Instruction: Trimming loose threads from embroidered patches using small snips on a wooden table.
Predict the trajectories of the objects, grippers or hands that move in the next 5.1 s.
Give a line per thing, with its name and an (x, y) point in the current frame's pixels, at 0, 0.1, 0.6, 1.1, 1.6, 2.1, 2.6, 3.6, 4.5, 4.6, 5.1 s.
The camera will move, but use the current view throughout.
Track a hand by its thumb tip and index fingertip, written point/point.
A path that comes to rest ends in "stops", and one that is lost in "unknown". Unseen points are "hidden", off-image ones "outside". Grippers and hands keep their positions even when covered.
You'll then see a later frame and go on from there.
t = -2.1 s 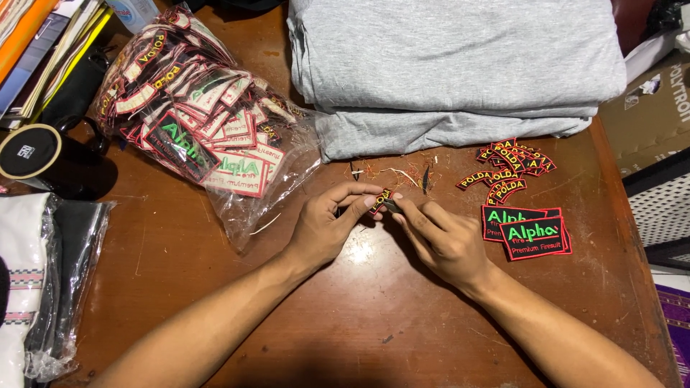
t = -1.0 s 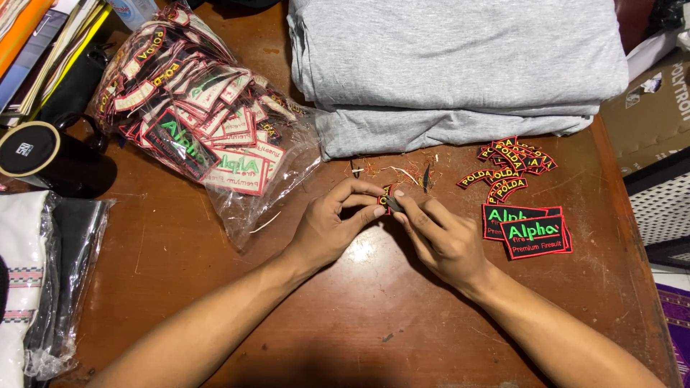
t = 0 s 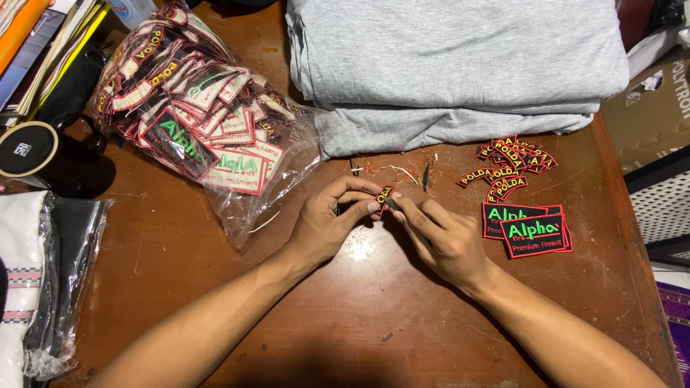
curved black POLDA patch with red border: (383, 199) (382, 200) (381, 202) (379, 203) (380, 203) (382, 202) (387, 198) (380, 203) (382, 212) stops
left hand: (379, 202)/(379, 185) (379, 201)/(379, 185) (376, 201)/(377, 186) (376, 203)/(379, 189) (375, 205)/(378, 191) (378, 205)/(381, 189) (380, 204)/(388, 187) (378, 201)/(378, 195) (383, 210)/(388, 204) stops
right hand: (403, 214)/(395, 202) (403, 213)/(395, 200) (401, 214)/(392, 201) (401, 215)/(392, 202) (401, 217)/(390, 202) (403, 217)/(393, 206) (400, 213)/(389, 202) (404, 211)/(400, 188) (401, 216)/(393, 200) stops

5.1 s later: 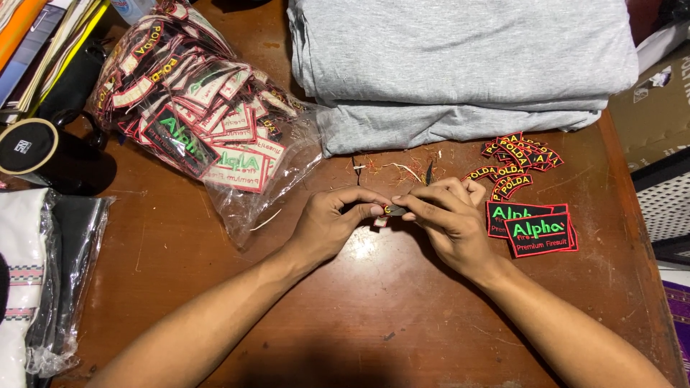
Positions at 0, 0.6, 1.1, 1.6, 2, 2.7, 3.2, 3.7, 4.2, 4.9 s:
small metal thread snips with yellow handle: (403, 210) (402, 210) (402, 208) (402, 207) (406, 201) (410, 197) (406, 198) stops
left hand: (383, 208)/(387, 202) (382, 207)/(385, 200) (382, 204)/(385, 196) (380, 204)/(384, 199) (381, 202)/(383, 195) (381, 201)/(381, 180) (389, 209)/(388, 190) (388, 212)/(384, 194) (383, 201)/(384, 183) (378, 199)/(374, 180)
right hand: (403, 215)/(396, 201) (403, 214)/(395, 201) (402, 213)/(394, 199) (402, 212)/(394, 202) (406, 205)/(398, 195) (410, 204)/(407, 181) (408, 206)/(403, 185) (401, 211)/(400, 190) (406, 208)/(401, 184) (406, 211)/(400, 191)

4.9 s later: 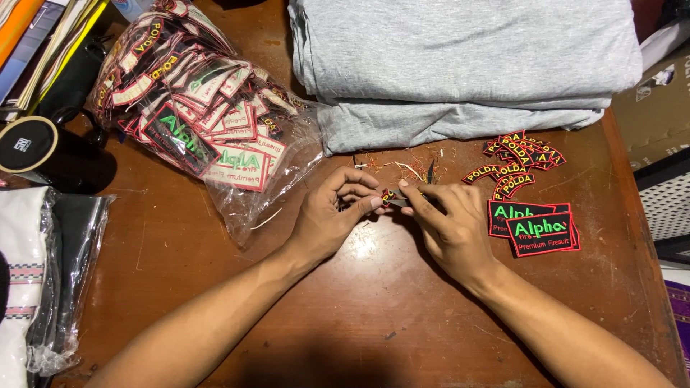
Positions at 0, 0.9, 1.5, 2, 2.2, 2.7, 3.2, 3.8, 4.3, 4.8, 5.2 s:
left hand: (380, 198)/(376, 179) (383, 202)/(380, 188) (377, 194)/(385, 183) (378, 197)/(375, 183) (380, 197)/(371, 186) (379, 198)/(358, 187) (379, 199)/(357, 189) (379, 196)/(358, 188) (379, 195)/(365, 185) (382, 203)/(370, 193) (382, 204)/(371, 192)
right hand: (408, 210)/(401, 190) (406, 208)/(404, 186) (406, 207)/(405, 184) (405, 212)/(400, 197) (406, 212)/(399, 197) (406, 214)/(398, 199) (406, 212)/(398, 201) (416, 197)/(408, 184) (406, 210)/(400, 195) (410, 203)/(408, 183) (412, 209)/(416, 177)

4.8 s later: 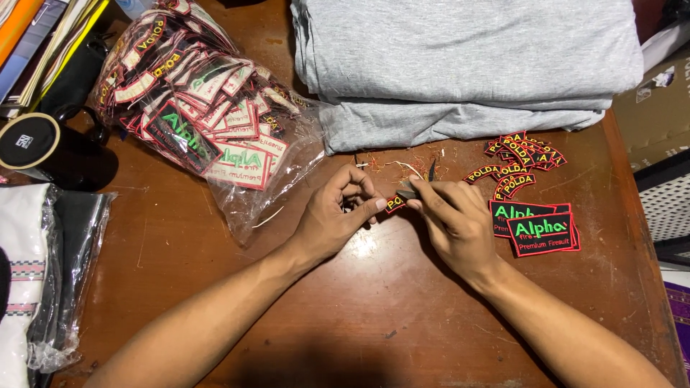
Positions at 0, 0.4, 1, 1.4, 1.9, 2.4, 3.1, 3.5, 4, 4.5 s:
curved black POLDA patch with red border: (396, 203) (397, 204) (401, 206) (399, 207) (394, 212) (401, 206) (396, 205) (403, 210) (391, 182) (395, 180)
small metal thread snips with yellow handle: (412, 194) (416, 194) (441, 200) (439, 201) (434, 209) (440, 204) (432, 212) (442, 211) (442, 210) (410, 197)
left hand: (384, 202)/(372, 192) (383, 203)/(373, 191) (387, 204)/(376, 190) (382, 197)/(377, 187) (376, 189)/(375, 177) (380, 212)/(396, 192) (382, 198)/(387, 185) (389, 212)/(395, 199) (381, 196)/(385, 189) (382, 192)/(388, 185)
right hand: (411, 202)/(410, 182) (413, 208)/(417, 177) (417, 194)/(410, 184) (409, 201)/(409, 207) (405, 210)/(406, 214) (412, 201)/(413, 208) (409, 211)/(411, 208) (415, 203)/(417, 205) (432, 208)/(429, 190) (411, 207)/(408, 181)

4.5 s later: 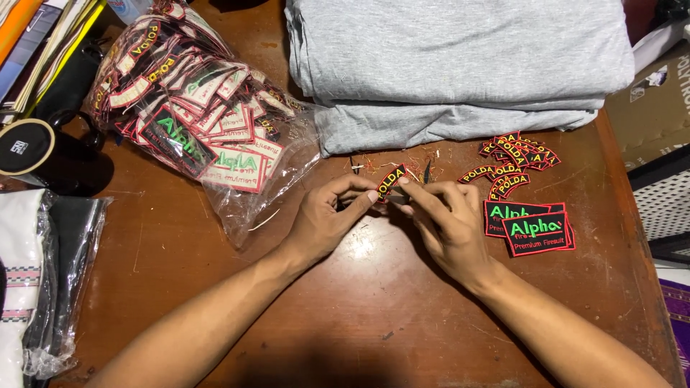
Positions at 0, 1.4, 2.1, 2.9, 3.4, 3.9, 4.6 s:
left hand: (377, 193)/(383, 187) (379, 202)/(384, 199) (377, 196)/(380, 195) (375, 195)/(379, 202) (373, 196)/(379, 203) (376, 197)/(380, 204) (377, 202)/(369, 191)
right hand: (407, 209)/(403, 182) (404, 211)/(396, 188) (414, 205)/(406, 185) (406, 209)/(397, 192) (406, 211)/(396, 195) (417, 201)/(404, 186) (402, 210)/(396, 188)

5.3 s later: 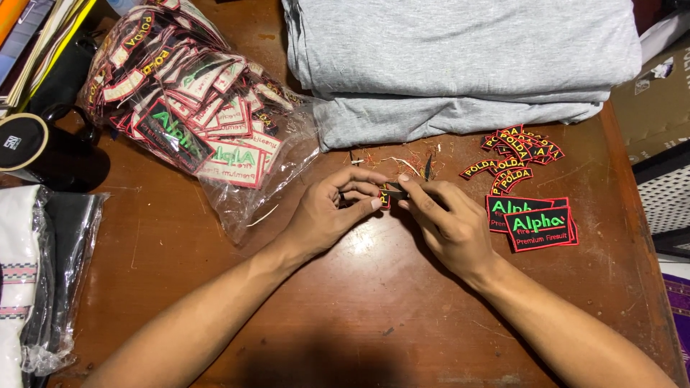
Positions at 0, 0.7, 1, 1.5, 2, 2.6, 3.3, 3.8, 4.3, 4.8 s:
curved black POLDA patch with red border: (385, 196) (383, 201) (380, 189) (379, 175) (388, 191) (378, 207) (379, 221) (376, 208) (387, 207) (364, 159)
small metal thread snips with yellow handle: (401, 193) (400, 199) (381, 222) (407, 195) (406, 197) (388, 211) (410, 200) (417, 202) (392, 243) (425, 202)
left hand: (381, 203)/(383, 174) (369, 189)/(383, 187) (371, 186)/(380, 178) (369, 180)/(370, 167) (379, 198)/(381, 181) (372, 201)/(387, 196) (357, 200)/(365, 170) (379, 205)/(365, 241) (388, 205)/(390, 207) (379, 197)/(380, 207)
right hand: (404, 202)/(397, 181) (408, 203)/(398, 188) (390, 226)/(385, 213) (416, 201)/(408, 191) (410, 201)/(405, 192) (398, 212)/(394, 203) (394, 209)/(398, 191) (418, 199)/(420, 198) (401, 227)/(397, 224) (400, 207)/(404, 181)

